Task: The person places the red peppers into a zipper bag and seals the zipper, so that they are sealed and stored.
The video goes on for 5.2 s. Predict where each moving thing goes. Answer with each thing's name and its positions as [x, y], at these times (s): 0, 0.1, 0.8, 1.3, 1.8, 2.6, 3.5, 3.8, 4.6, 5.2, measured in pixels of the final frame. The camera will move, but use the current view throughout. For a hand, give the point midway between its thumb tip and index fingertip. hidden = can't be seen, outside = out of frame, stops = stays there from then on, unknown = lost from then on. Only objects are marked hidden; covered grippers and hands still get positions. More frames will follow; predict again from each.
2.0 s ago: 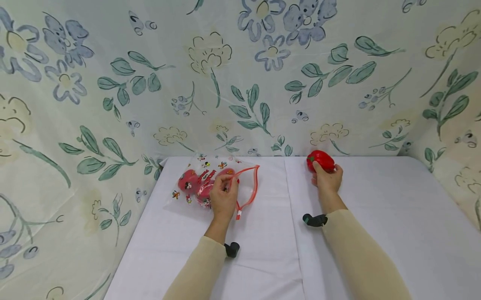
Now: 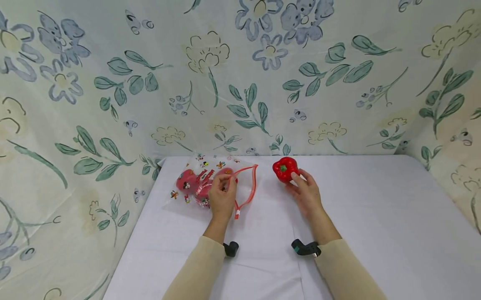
red bell pepper: [286, 169] [282, 171] [256, 186] [248, 190] [242, 190] [235, 185] [227, 178] stops
left hand: [236, 177] [236, 177] [236, 177] [236, 177] [236, 178] [238, 178] [238, 179] [238, 179] [253, 180] [250, 186]
right hand: [301, 170] [297, 172] [269, 185] [257, 190] [250, 191] [243, 191] [238, 184] [239, 184] [259, 204] [251, 215]

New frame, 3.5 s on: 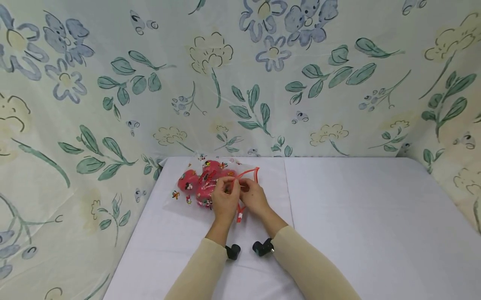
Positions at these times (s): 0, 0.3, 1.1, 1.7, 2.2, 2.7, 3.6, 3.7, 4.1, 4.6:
left hand: [240, 180] [240, 180] [255, 182] [252, 187] [246, 225] [252, 226] stops
right hand: [240, 185] [241, 185] [261, 205] [253, 216] [252, 214] [252, 213] [256, 210] [258, 206] [261, 186] [264, 167]

